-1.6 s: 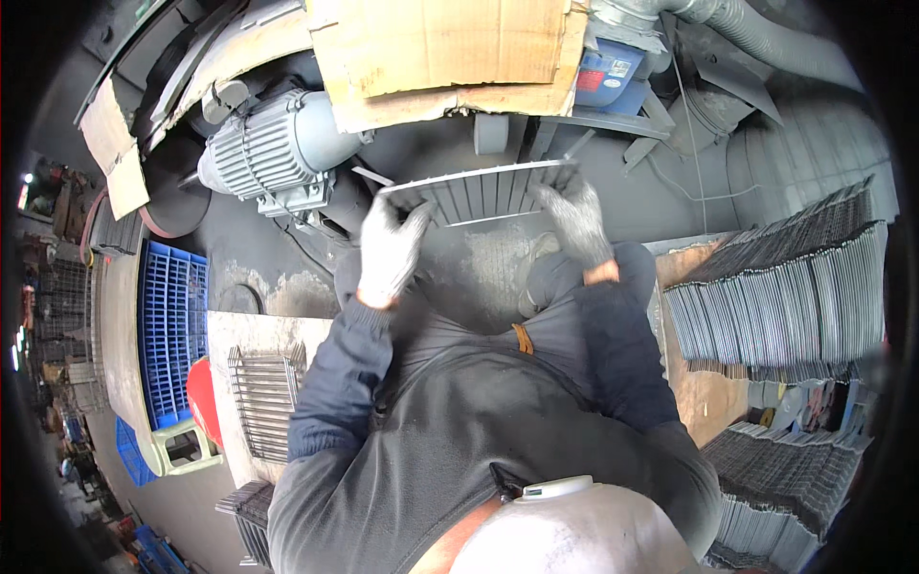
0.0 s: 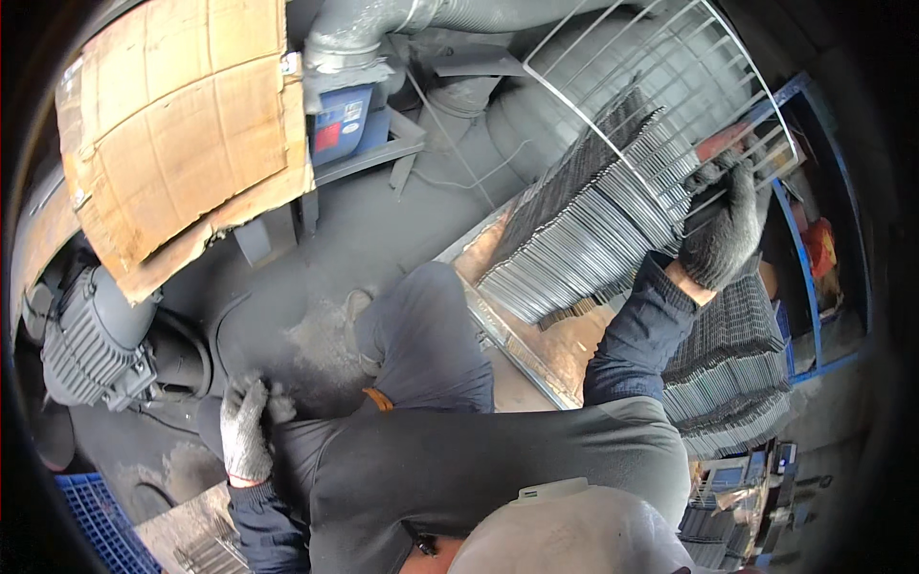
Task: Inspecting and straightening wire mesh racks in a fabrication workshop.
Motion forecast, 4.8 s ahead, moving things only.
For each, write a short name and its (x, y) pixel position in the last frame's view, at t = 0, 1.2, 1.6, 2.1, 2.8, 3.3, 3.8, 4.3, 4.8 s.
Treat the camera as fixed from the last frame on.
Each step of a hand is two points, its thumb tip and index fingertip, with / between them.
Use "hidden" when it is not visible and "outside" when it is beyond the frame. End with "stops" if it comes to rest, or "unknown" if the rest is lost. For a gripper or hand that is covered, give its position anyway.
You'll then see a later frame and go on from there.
wire mesh rack: (663, 108) (323, 272) (295, 282) (694, 97) (668, 152) (653, 147) hidden hidden hidden
wire mesh rack: hidden hidden hidden hidden hidden hidden (232, 365) (314, 279) (311, 285)
left hand: (262, 387)/(261, 379) (271, 283)/(291, 273) (246, 299)/(265, 291) (234, 395)/(221, 358) (190, 540)/(178, 536) outside (183, 374)/(135, 367) (280, 291)/(277, 292) (276, 295)/(269, 296)
right hand: (742, 166)/(739, 142) (373, 237)/(353, 240) (353, 248)/(334, 244) (770, 192)/(770, 164) (696, 153)/(694, 131) (663, 172)/(675, 155) (277, 326)/(274, 319) (344, 246)/(343, 246) (340, 247)/(339, 249)

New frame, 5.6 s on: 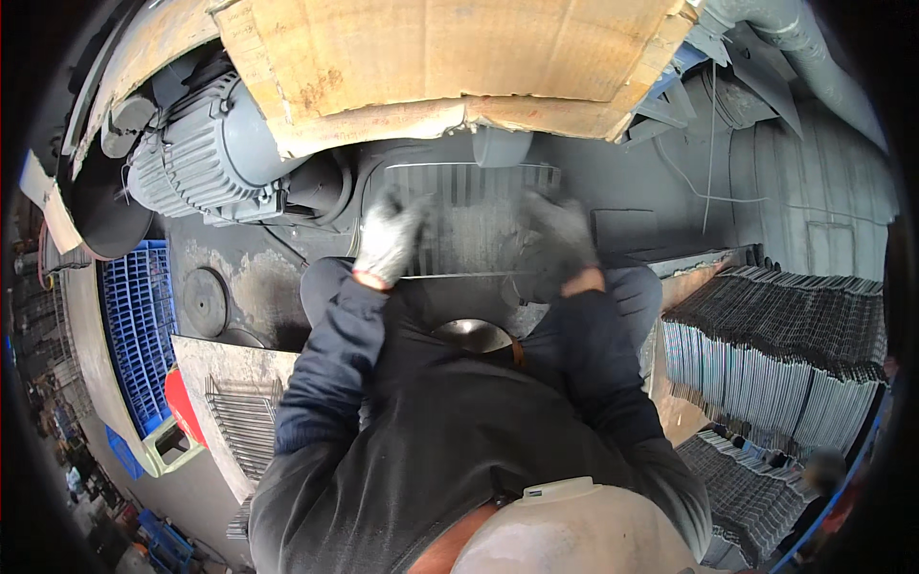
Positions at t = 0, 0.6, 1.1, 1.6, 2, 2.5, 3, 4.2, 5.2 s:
wire mesh rack: (471, 220) (511, 232) (458, 230) (392, 241) (379, 297) (458, 343) (501, 210) (522, 229) (588, 250)
left hand: (430, 199)/(417, 207) (461, 204)/(459, 204) (395, 209)/(403, 202) (328, 228)/(333, 224) (314, 296)/(308, 283) (419, 338)/(402, 320) (429, 264)/(415, 248) (482, 211)/(467, 219) (551, 247)/(539, 242)
right hand: (530, 203)/(529, 195) (574, 217)/(572, 201) (521, 212)/(516, 200) (450, 221)/(446, 219) (481, 241)/(501, 204) (540, 299)/(571, 270) (534, 261)/(528, 242) (586, 199)/(578, 197) (657, 237)/(665, 221)

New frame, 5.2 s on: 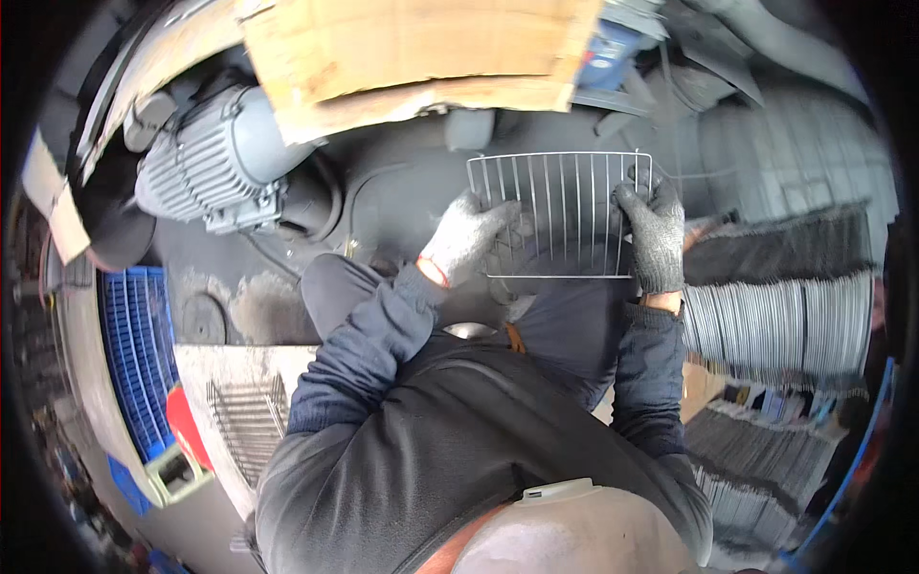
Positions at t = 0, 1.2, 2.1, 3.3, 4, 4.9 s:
wire mesh rack: (560, 214) (444, 199) hidden hidden hidden hidden
grey knit work glove: hidden hidden hidden (514, 274) (467, 262) (472, 298)
left hand: (525, 212)/(515, 213) (404, 201)/(392, 208) (479, 233)/(471, 239) (479, 217)/(484, 216) (419, 206)/(424, 219) (493, 253)/(484, 251)
right hand: (621, 194)/(627, 181) (481, 167)/(480, 168) unknown

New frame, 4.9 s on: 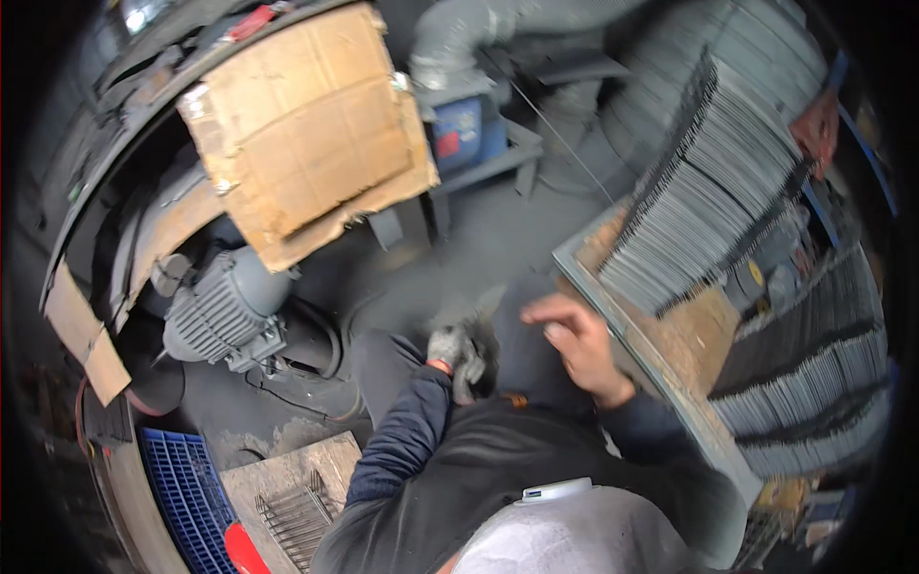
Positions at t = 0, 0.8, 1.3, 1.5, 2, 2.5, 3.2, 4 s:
grey knit work glove: (468, 370) (465, 374) (463, 375) (467, 369) (479, 363) (465, 380) (471, 364) (482, 355)
right hand: (547, 330)/(533, 320) (677, 491)/(602, 504) (664, 477)/(604, 487) (682, 423)/(629, 440) (464, 367)/(430, 395) (533, 327)/(528, 299) (596, 405)/(586, 385) (601, 391)/(602, 375)

